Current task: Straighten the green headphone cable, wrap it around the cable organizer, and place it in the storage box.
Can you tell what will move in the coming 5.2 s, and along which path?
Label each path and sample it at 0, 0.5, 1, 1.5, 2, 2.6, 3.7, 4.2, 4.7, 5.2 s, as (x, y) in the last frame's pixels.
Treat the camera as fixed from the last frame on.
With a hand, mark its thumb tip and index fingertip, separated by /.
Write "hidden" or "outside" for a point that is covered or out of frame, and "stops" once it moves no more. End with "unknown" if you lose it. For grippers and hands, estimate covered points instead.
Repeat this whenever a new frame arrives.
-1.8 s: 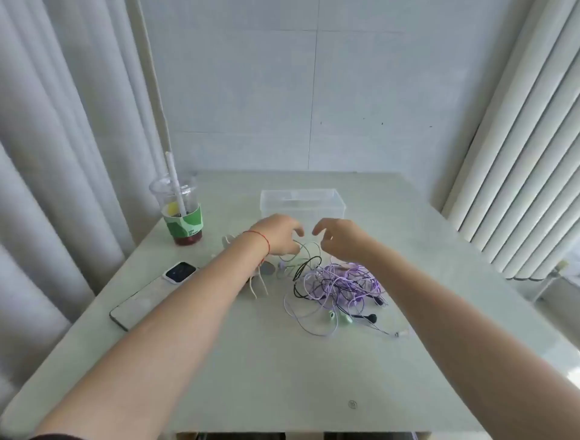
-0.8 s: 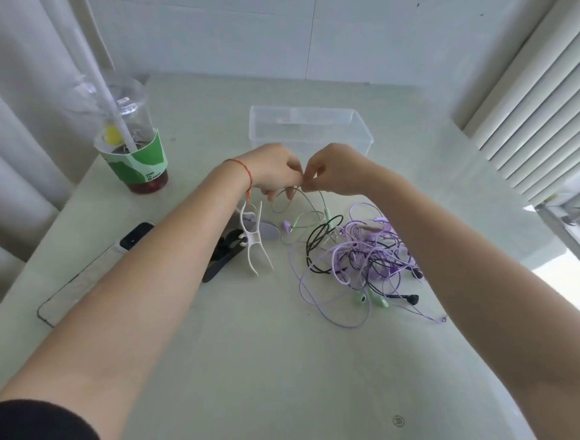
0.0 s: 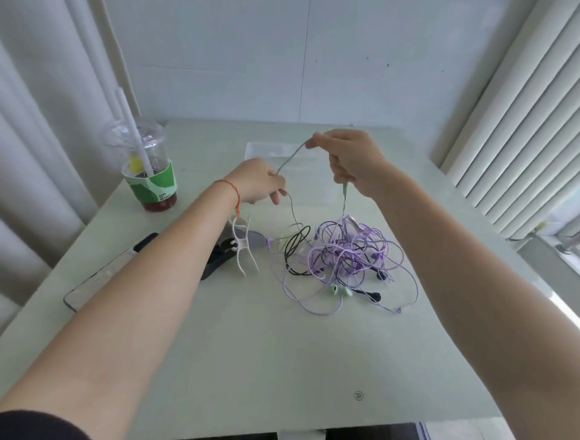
green wired earphones: (295, 154) (339, 105) (347, 142) (309, 142) (310, 182) (313, 189) (328, 157) (312, 169) (324, 145) (322, 191)
left hand: (281, 180)/(287, 193) (303, 137)/(313, 162) (344, 97)/(349, 129) (303, 172)/(303, 182) (297, 184)/(304, 193) (307, 195)/(307, 195) (301, 180)/(300, 186) (313, 173)/(306, 176) (310, 178)/(304, 175) (313, 162)/(313, 177)
right hand: (316, 135)/(310, 149) (406, 97)/(387, 86) (344, 155)/(348, 159) (346, 172)/(328, 172) (321, 168)/(304, 164) (320, 184)/(322, 187) (373, 139)/(370, 129) (317, 162)/(318, 158) (342, 135)/(342, 135) (346, 148)/(331, 136)

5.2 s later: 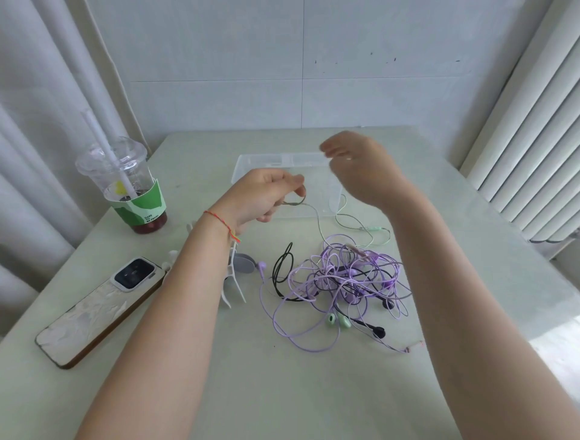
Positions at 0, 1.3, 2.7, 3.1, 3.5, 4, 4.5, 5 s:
green wired earphones: (313, 209) (304, 167) (321, 187) (342, 142) (324, 186) (289, 190) (297, 192) (300, 173)
left hand: (301, 177)/(301, 194) (239, 155)/(242, 172) (289, 193)/(288, 224) (322, 179)/(334, 191) (330, 215)/(332, 232) (268, 152)/(289, 158) (272, 160)/(298, 165) (278, 157)/(268, 184)
right hand: (338, 159)/(322, 146) (331, 168)/(328, 180) (355, 192)/(351, 201) (349, 167)/(346, 194) (361, 139)/(345, 144) (296, 224)/(292, 224) (321, 184)/(315, 198) (322, 210)/(320, 213)

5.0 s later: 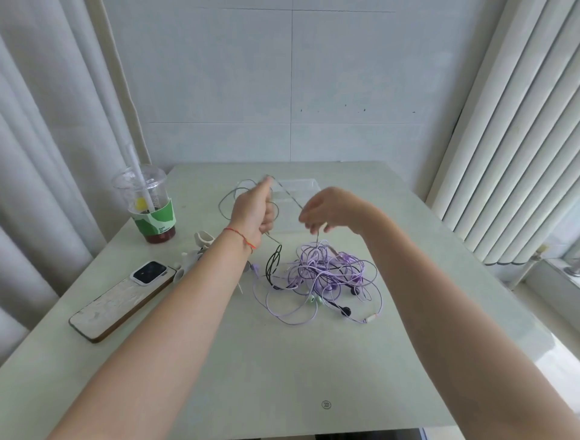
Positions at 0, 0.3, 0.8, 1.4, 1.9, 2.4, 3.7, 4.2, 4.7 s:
green wired earphones: (285, 191) (285, 199) (312, 187) (307, 215) (302, 202) (317, 216) (310, 210) (298, 204) (298, 198)
left hand: (269, 179)/(262, 198) (271, 189)/(276, 207) (283, 209)/(285, 215) (303, 195)/(313, 207) (288, 190)/(293, 214) (288, 215)/(281, 230) (268, 184)/(276, 194) (292, 180)/(293, 195) (294, 193)/(290, 208)
right hand: (302, 219)/(301, 221) (305, 200)/(303, 200) (332, 213)/(335, 219) (320, 204)/(311, 199) (311, 200)/(312, 219) (360, 196)/(362, 199) (333, 185)/(335, 200) (305, 187)/(290, 181) (298, 197)/(292, 198)

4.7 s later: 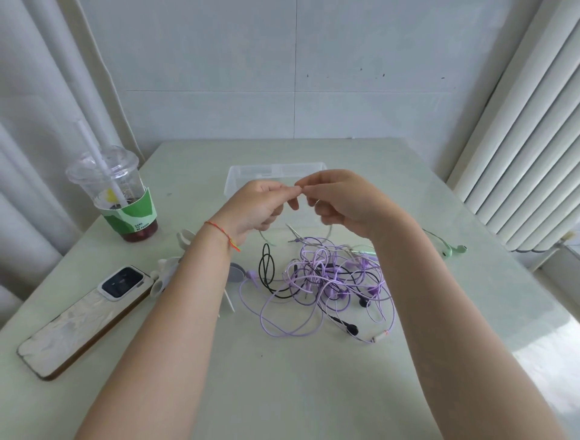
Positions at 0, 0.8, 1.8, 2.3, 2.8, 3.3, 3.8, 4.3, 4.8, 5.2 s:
green wired earphones: (304, 192) (292, 184) (288, 192) (309, 187) (285, 182) (296, 191) (298, 180) (282, 185) (305, 191) (298, 192)
left hand: (299, 186)/(293, 206) (291, 167)/(301, 164) (284, 186)/(295, 186) (297, 172)/(311, 178) (278, 165)/(286, 158) (294, 192)/(308, 197) (293, 165)/(308, 158) (282, 173)/(293, 167) (300, 181)/(309, 189) (293, 172)/(303, 184)
right hand: (303, 192)/(296, 192) (303, 199)/(304, 205) (307, 183)/(300, 191) (307, 172)/(310, 187) (295, 210)/(289, 221) (318, 165)/(314, 173) (306, 186)/(304, 202) (298, 198)/(296, 208) (316, 168)/(315, 175) (317, 172)/(309, 183)

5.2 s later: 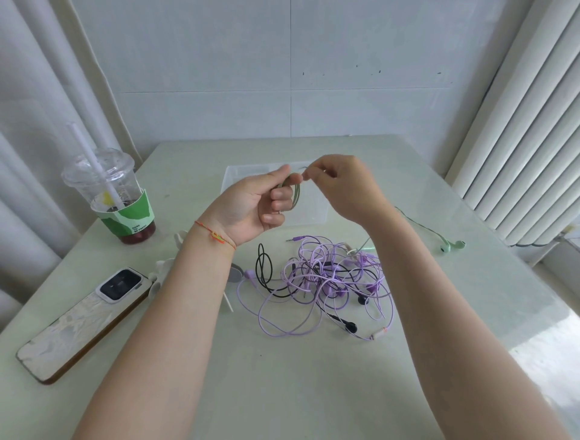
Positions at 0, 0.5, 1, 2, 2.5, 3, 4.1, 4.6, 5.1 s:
green wired earphones: (295, 191) (299, 190) (281, 187) (287, 180) (290, 183) (295, 210) (290, 189) (299, 178) (288, 176)
left hand: (289, 171)/(299, 182) (293, 179)/(309, 183) (283, 177)/(293, 175) (283, 167)/(297, 158) (292, 174)/(305, 170) (301, 197)/(309, 207) (286, 168)/(305, 178) (271, 147)/(318, 158) (279, 157)/(300, 158)
right hand: (313, 170)/(305, 181) (319, 162)/(316, 169) (300, 199)/(297, 210) (300, 200)/(297, 212) (300, 205)/(298, 214) (312, 181)/(310, 185) (306, 188)/(306, 197) (321, 186)/(314, 196) (306, 200)/(304, 206)

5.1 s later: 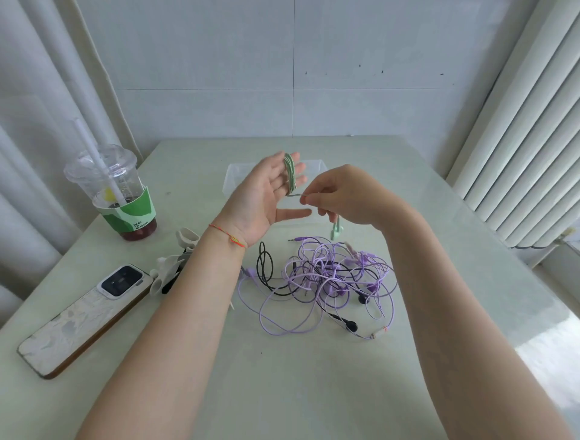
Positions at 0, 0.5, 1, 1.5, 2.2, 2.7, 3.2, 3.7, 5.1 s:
green wired earphones: (290, 175) (308, 210) (296, 187) (292, 191) (252, 220) (246, 223) (253, 221) (285, 209) (293, 192)
beige cable organizer clip: (188, 239) (188, 239) (188, 239) (188, 239) (188, 239) (195, 233) (204, 227) (257, 200) (284, 189)
left hand: (282, 156)/(303, 157) (310, 183)/(318, 213) (286, 164)/(287, 181) (281, 173)/(284, 187) (239, 200)/(240, 209) (191, 205)/(209, 198) (195, 212)/(201, 204) (256, 186)/(256, 173) (282, 181)/(283, 176)
right hand: (308, 198)/(306, 204) (313, 185)/(308, 185) (311, 167)/(300, 174) (292, 178)/(296, 177) (246, 205)/(243, 204) (249, 206)/(243, 204) (257, 203)/(251, 202) (282, 191)/(276, 191) (289, 174)/(283, 173)

